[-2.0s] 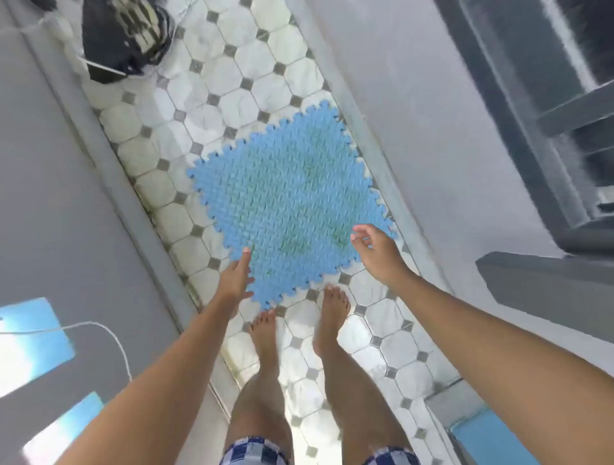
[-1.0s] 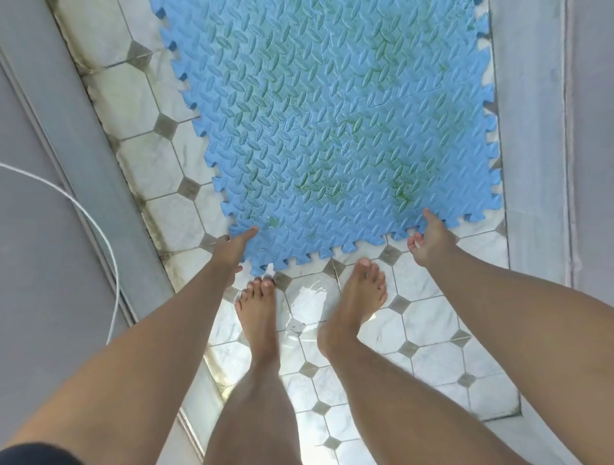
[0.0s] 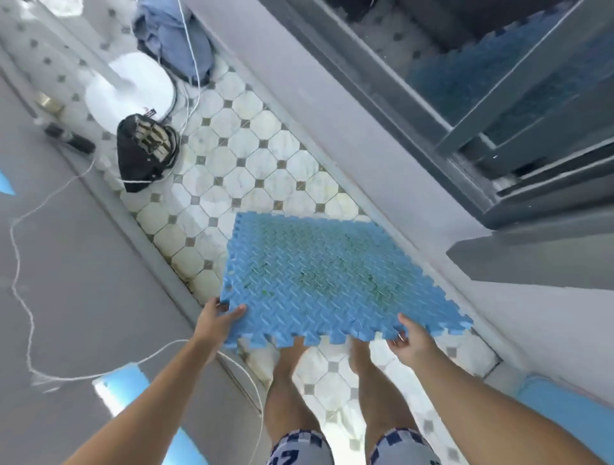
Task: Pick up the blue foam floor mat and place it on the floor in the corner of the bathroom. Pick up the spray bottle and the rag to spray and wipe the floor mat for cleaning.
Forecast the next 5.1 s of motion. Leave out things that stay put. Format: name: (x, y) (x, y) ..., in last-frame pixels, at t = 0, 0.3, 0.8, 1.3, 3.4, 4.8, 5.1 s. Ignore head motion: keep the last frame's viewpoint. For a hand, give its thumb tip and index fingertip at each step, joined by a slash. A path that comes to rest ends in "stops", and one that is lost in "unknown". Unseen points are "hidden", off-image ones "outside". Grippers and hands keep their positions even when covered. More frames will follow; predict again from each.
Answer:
blue foam floor mat: (326, 273) (400, 327) outside outside outside outside outside
left hand: (246, 306)/(233, 302) (315, 297)/(300, 290) outside outside unknown
right hand: (395, 316)/(394, 319) (444, 444)/(448, 453) outside outside outside outside outside

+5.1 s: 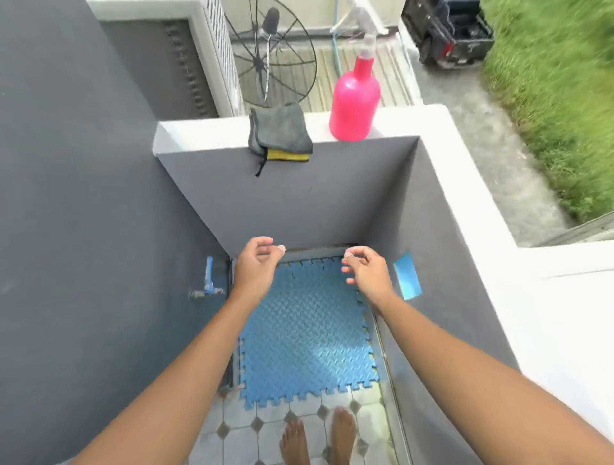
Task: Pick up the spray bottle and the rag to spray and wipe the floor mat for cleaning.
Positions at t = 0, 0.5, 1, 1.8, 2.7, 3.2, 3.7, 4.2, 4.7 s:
pink spray bottle: (356, 94) (355, 95) (352, 101) (337, 307) (330, 395) (332, 400) (338, 402) stops
gray and yellow rag: (281, 132) (282, 106) (277, 131) (282, 257) (254, 333) (254, 342) (254, 351) (269, 342) (248, 336)
left hand: (281, 247)/(275, 243) (318, 122)/(297, 95) (285, 157)/(285, 118) (272, 243)/(281, 242) (254, 335)/(252, 338) unknown
right hand: (347, 256)/(345, 258) (365, 56)/(383, 45) (346, 30)/(343, 9) (337, 247)/(329, 243) (298, 360)/(307, 373) (293, 375)/(304, 383) (301, 373)/(309, 381) (307, 366)/(315, 375) (313, 362)/(320, 375)

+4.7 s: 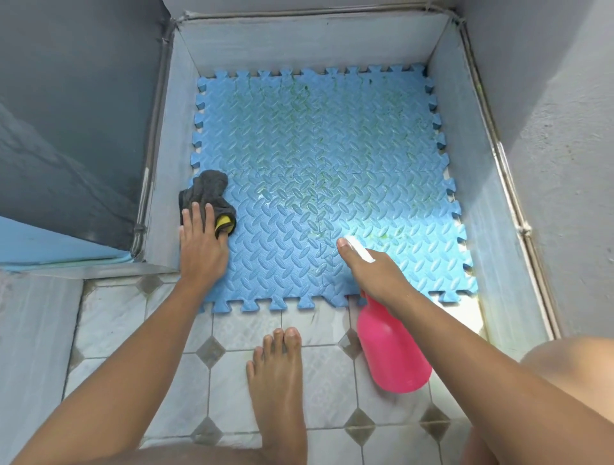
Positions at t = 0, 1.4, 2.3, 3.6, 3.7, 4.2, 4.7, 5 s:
pink spray bottle: (388, 336) (411, 315) (396, 353) (404, 300) (397, 297) (341, 251) (342, 247) (334, 238)
gray and yellow rag: (208, 203) (433, 191) (211, 198) (352, 178) (329, 178) (240, 197) (238, 207) (229, 211)
left hand: (223, 231)/(205, 206) (426, 235)/(442, 216) (221, 237)/(207, 209) (355, 211)/(354, 184) (336, 209)/(331, 183) (264, 203)/(237, 186) (269, 234)/(242, 215) (228, 192)/(212, 202)
right hand: (339, 239)/(354, 273) (472, 220)/(435, 243) (375, 245)/(369, 282) (402, 199)/(390, 223) (397, 196)/(387, 210) (322, 159)/(328, 191) (299, 161)/(317, 198) (280, 162)/(295, 198)

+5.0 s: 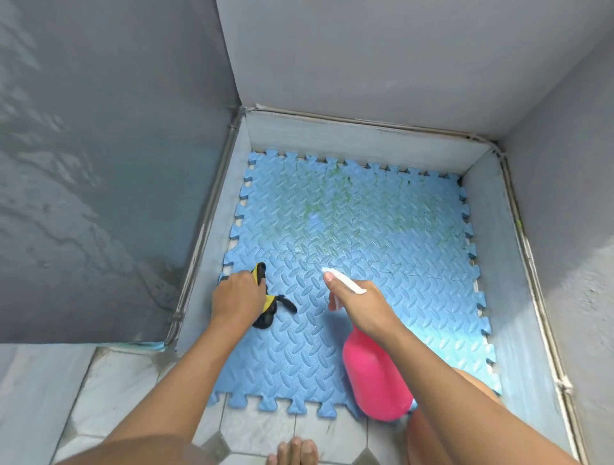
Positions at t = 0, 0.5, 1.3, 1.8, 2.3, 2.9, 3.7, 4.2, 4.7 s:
pink spray bottle: (372, 362) (373, 341) (385, 338) (409, 335) (445, 328) (453, 302) (454, 313) (453, 306) (431, 295)
gray and yellow rag: (259, 293) (251, 267) (256, 211) (283, 212) (455, 252) (386, 222) (410, 214) (406, 181) (296, 239)
left hand: (262, 275)/(243, 280) (246, 266)/(247, 262) (258, 227)/(248, 198) (294, 229)/(284, 204) (447, 270)/(472, 255) (372, 241)/(390, 216) (416, 232)/(419, 203) (405, 188)/(410, 166) (286, 266)/(296, 228)
right hand: (327, 271)/(334, 305) (354, 246)/(347, 276) (391, 246)/(365, 263) (439, 254)/(414, 273) (506, 268)/(467, 279) (498, 234)/(467, 248) (512, 249)/(472, 259) (496, 233)/(452, 244) (428, 206)/(405, 222)

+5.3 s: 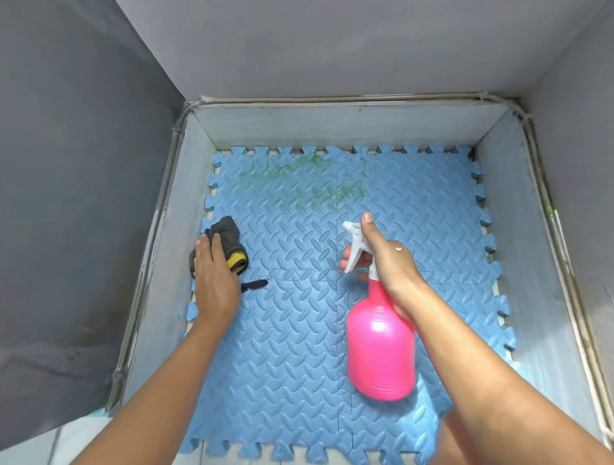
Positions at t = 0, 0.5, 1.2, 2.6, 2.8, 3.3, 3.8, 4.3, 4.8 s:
pink spray bottle: (380, 334) (372, 324) (388, 336) (390, 338) (387, 336) (383, 336) (433, 357) (447, 338) (460, 332)
gray and yellow rag: (222, 246) (222, 246) (275, 185) (319, 177) (228, 180) (337, 234) (229, 178) (350, 169) (355, 198)
left hand: (220, 275)/(210, 238) (219, 273)/(209, 237) (296, 194)/(276, 173) (316, 198)/(317, 164) (232, 199)/(217, 172) (324, 256)/(337, 219) (236, 201)/(218, 176) (367, 190)/(352, 160) (357, 226)/(350, 188)
right hand: (362, 213)/(340, 245) (379, 206)/(353, 222) (438, 233)/(409, 241) (437, 233)/(406, 242) (429, 227)/(396, 238) (432, 230)/(400, 245) (474, 242)/(434, 264) (496, 227)/(454, 236) (518, 222)/(471, 227)

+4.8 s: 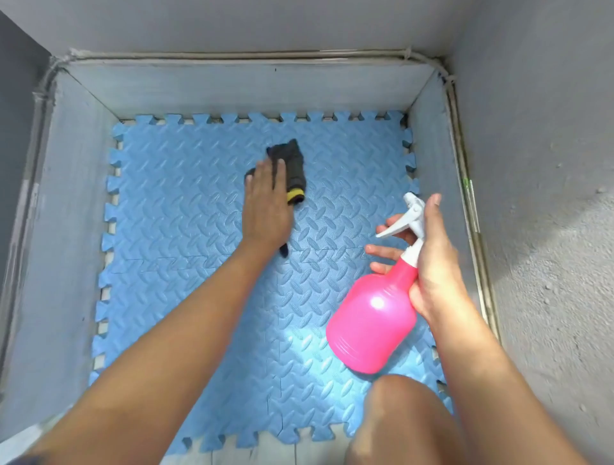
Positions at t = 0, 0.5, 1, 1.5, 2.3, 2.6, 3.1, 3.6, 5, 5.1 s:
pink spray bottle: (377, 311) (373, 341) (262, 431) outside (299, 394) (312, 362) (350, 299) (362, 319) outside outside
gray and yellow rag: (282, 173) (353, 279) (103, 332) (92, 347) (118, 214) (272, 205) (157, 139) (354, 172) outside outside
left hand: (287, 204)/(276, 162) (345, 291)/(365, 262) (127, 352)/(119, 304) (126, 352)/(111, 308) (152, 226)/(126, 191) (277, 223)/(291, 183) (179, 152)/(148, 125) (330, 197)/(355, 164) outside/(33, 429) outside
right hand: (430, 196)/(392, 202) (446, 233)/(396, 248) (254, 292)/(239, 325) (238, 350)/(234, 385) (316, 260)/(286, 279) (322, 233)/(293, 259) (384, 178)/(351, 192) (412, 203)/(373, 218) outside outside

